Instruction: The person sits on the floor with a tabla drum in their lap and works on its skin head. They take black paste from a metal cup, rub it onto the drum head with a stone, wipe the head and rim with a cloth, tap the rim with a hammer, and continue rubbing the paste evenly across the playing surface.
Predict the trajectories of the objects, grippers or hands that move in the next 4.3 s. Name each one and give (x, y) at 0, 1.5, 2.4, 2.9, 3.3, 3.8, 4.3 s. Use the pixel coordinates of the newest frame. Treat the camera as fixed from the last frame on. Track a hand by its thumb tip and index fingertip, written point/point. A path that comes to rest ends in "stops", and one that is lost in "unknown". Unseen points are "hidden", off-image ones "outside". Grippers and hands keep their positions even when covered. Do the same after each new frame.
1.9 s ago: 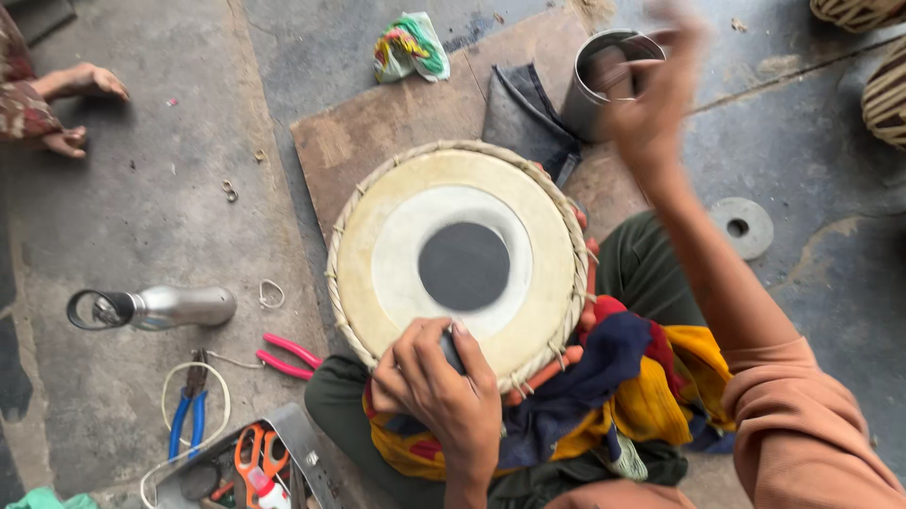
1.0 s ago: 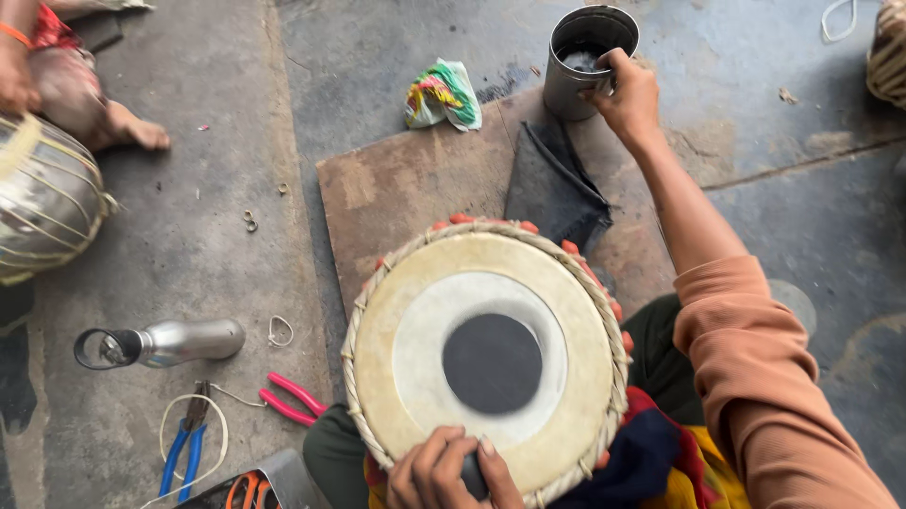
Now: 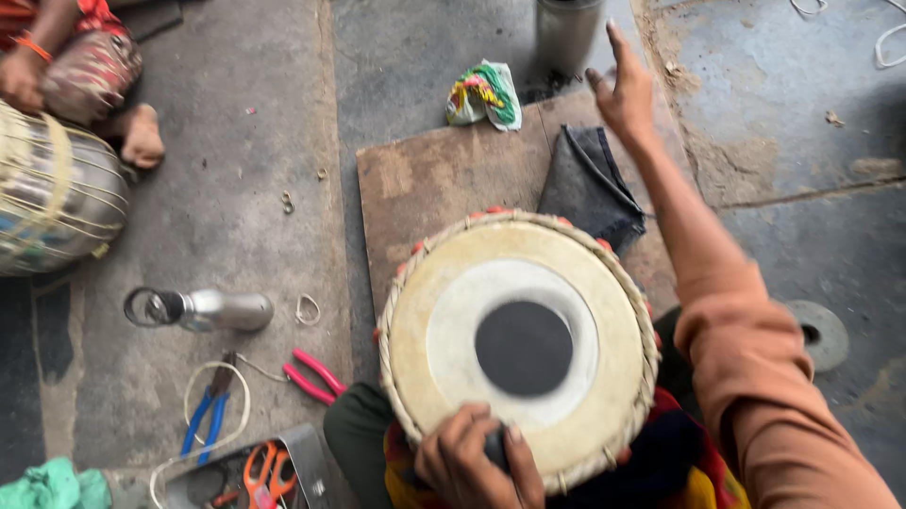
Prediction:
left hand: (501, 429)/(483, 424) (513, 287)/(512, 277) (583, 303)/(583, 295) (687, 413)/(689, 409) (729, 463)/(731, 459) (582, 253)/(577, 250) outside
right hand: (583, 79)/(607, 27) (630, 261)/(586, 227) (633, 262)/(600, 229) (625, 273)/(591, 239) (615, 288)/(582, 245) (632, 279)/(598, 244) (643, 288)/(607, 253)

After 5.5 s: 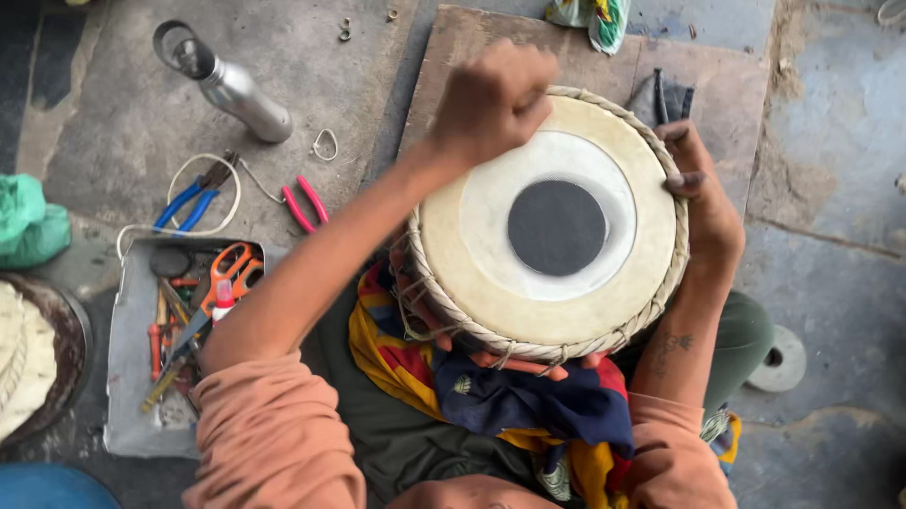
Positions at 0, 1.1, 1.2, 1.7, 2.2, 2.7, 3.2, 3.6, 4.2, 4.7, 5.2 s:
navy, yellow and red patterned cloth: (510, 403) (510, 403) (510, 403) (510, 403) (510, 403) (510, 403) (510, 403) (510, 403) (510, 403) (510, 403) (529, 436)
left hand: (560, 108)/(552, 108) (606, 243)/(594, 242) (627, 317)/(615, 314) (566, 133)/(552, 137) (632, 340)/(616, 335) (562, 115)/(545, 119) (608, 315)/(587, 311) (640, 361)/(617, 354) (590, 254)/(577, 251) (548, 304)/(532, 304) (482, 373)/(451, 389)
right hand: (674, 175)/(657, 142) (672, 194)/(660, 145) (686, 184)/(671, 145) (675, 187)/(661, 147) (670, 195)/(665, 153) (669, 199)/(664, 154) (666, 204)/(659, 163) (652, 215)/(647, 172) (641, 215)/(634, 173) (635, 332)/(654, 287) (566, 475)/(558, 433)

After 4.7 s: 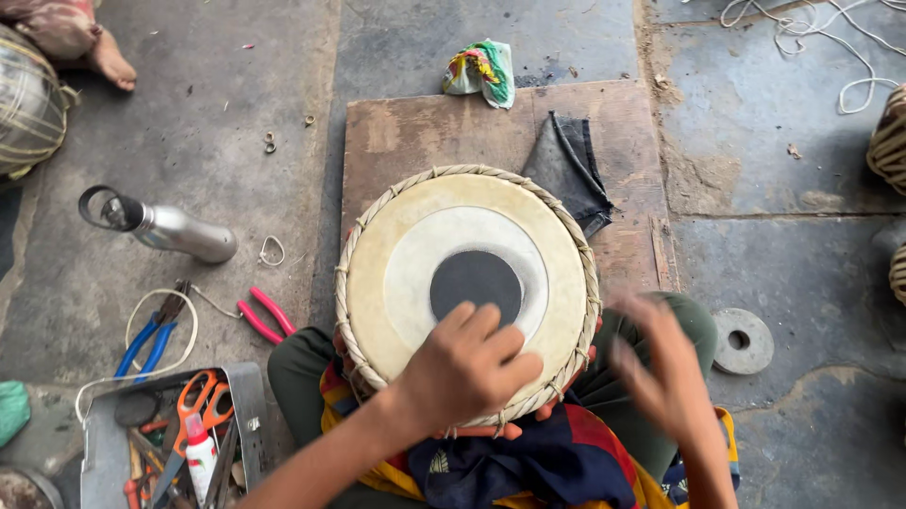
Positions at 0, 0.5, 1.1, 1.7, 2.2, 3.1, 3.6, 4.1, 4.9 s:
navy, yellow and red patterned cloth: (524, 460) (538, 478) (514, 452) (541, 445) (567, 434) (559, 440) (604, 411) (579, 412) (584, 406)
long metal blade with yellow stripe: hidden hidden (134, 495) (134, 495) (134, 495) (122, 495) outside (701, 485) outside
left hand: (512, 346)/(496, 351) (470, 429)/(443, 454) (426, 473)/(423, 446) (360, 475)/(361, 453) (233, 470)/(155, 483) (191, 485)/outside outside outside (713, 333)/(688, 301)
right hand: (604, 348)/(608, 302) (588, 508)/(568, 467) (642, 492)/(633, 407) (765, 407)/(771, 393) (727, 395)/(722, 382) (713, 387)/(704, 372) (776, 338)/(748, 284) outside/(625, 485) (812, 457)/(802, 444)

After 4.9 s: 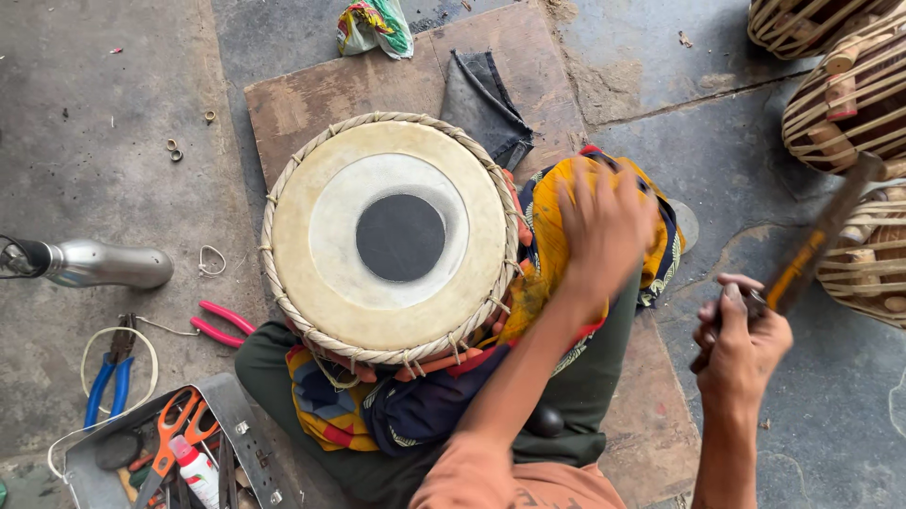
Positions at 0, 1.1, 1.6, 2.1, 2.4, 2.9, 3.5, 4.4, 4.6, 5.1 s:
navy, yellow and red patterned cloth: (545, 304) (680, 327) (634, 330) (668, 338) (616, 321) (622, 261) (670, 331) (629, 328) (627, 317) (629, 327)
long metal blade with yellow stripe: (800, 257) hidden (779, 106) (897, 257) (677, 355) (765, 310) (717, 263) (651, 198) (588, 214) (586, 230)
left hand: (639, 209)/(613, 187) (649, 340)/(632, 256) (581, 315)/(600, 279) (646, 226)/(679, 186) (722, 79)/(789, 37) (560, 362)/(589, 317) (643, 233)/(647, 209) (633, 315)/(620, 270) (609, 280)/(591, 239) (614, 282)/(609, 232)
right hand: (738, 290)/(730, 284) outside/(879, 276) (737, 166)/(725, 179) (805, 305)/(777, 292) (676, 396)/(658, 392) (740, 323)/(742, 333) (715, 370)/(735, 352) (681, 306)/(703, 299) (671, 295)/(701, 294) (690, 302)/(714, 311)

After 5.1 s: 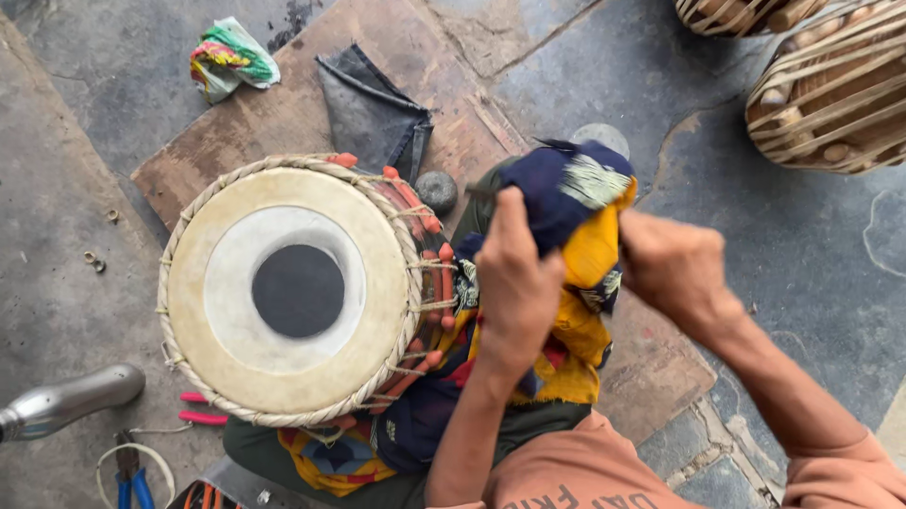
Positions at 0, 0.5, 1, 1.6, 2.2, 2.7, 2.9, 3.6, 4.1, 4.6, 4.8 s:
navy, yellow and red patterned cloth: (566, 283) (565, 285) (527, 280) (515, 292) (573, 341) (516, 320) (508, 315) (517, 313) (495, 325) (517, 299) (523, 303)
long metal blade with yellow stripe: (478, 212) (477, 233) (572, 185) (582, 208) (619, 248) (651, 282) (641, 255) (626, 186) (630, 170) (584, 106) (600, 100)
left hand: (542, 241)/(515, 196) (581, 272)/(564, 221) (532, 266)/(488, 249) (579, 285)/(553, 287) (588, 328)/(593, 317) (519, 324)/(522, 306) (517, 327)/(521, 306) (483, 335)/(461, 313) (470, 332)/(481, 306) (487, 334)/(512, 297) (489, 304)/(512, 297)
right hand: (622, 232)/(646, 234) (619, 239)/(650, 236) (579, 198)/(613, 189) (580, 215)/(616, 194) (715, 166)/(724, 162) (671, 276)/(722, 271) (688, 272)/(745, 272) (583, 256)/(584, 222) (535, 254)/(538, 202) (578, 194)/(577, 174) (584, 180)/(584, 165)

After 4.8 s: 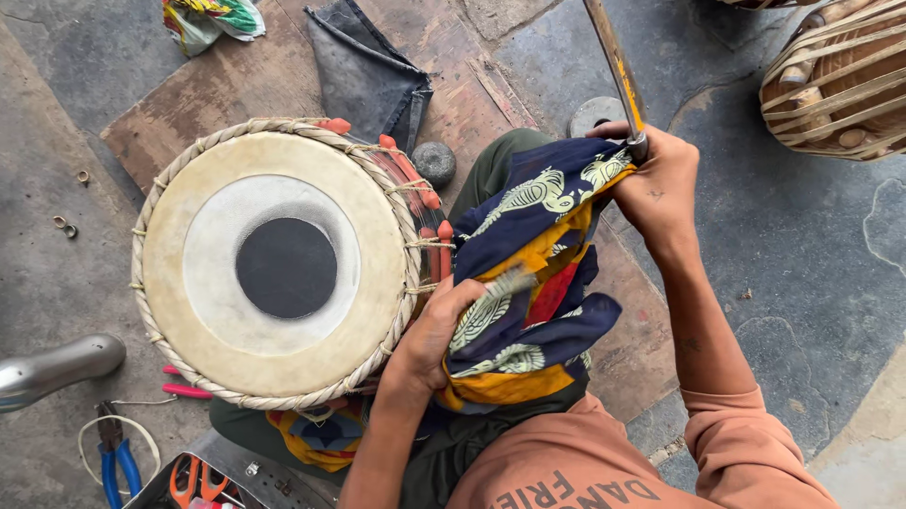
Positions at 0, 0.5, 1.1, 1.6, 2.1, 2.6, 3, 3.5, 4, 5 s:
navy, yellow and red patterned cloth: (527, 283) (526, 265) (561, 251) (555, 247) (573, 247) (580, 254) (561, 269) (570, 253) (558, 261) (579, 254)
long metal blade with yellow stripe: (619, 71) (703, 145) (666, 240) (669, 229) (602, 192) (538, 157) (494, 183) (519, 116) (491, 166) (541, 135)
left hand: (494, 284)/(517, 276) (504, 251)/(506, 212) (643, 223)/(506, 163) (583, 218)/(499, 201) (585, 233)/(561, 199) (608, 223)/(577, 227) (578, 217)/(552, 241) (577, 194)/(564, 214) (589, 202)/(573, 220) (599, 213)/(583, 237)
right hand: (595, 157)/(596, 141) (653, 197)/(665, 176) (646, 251)/(678, 246) (646, 236)/(674, 226) (657, 236)/(684, 247) (634, 187)/(671, 173) (595, 169)/(614, 160) (585, 139)/(592, 126) (572, 174)/(578, 157) (599, 159)/(612, 156)

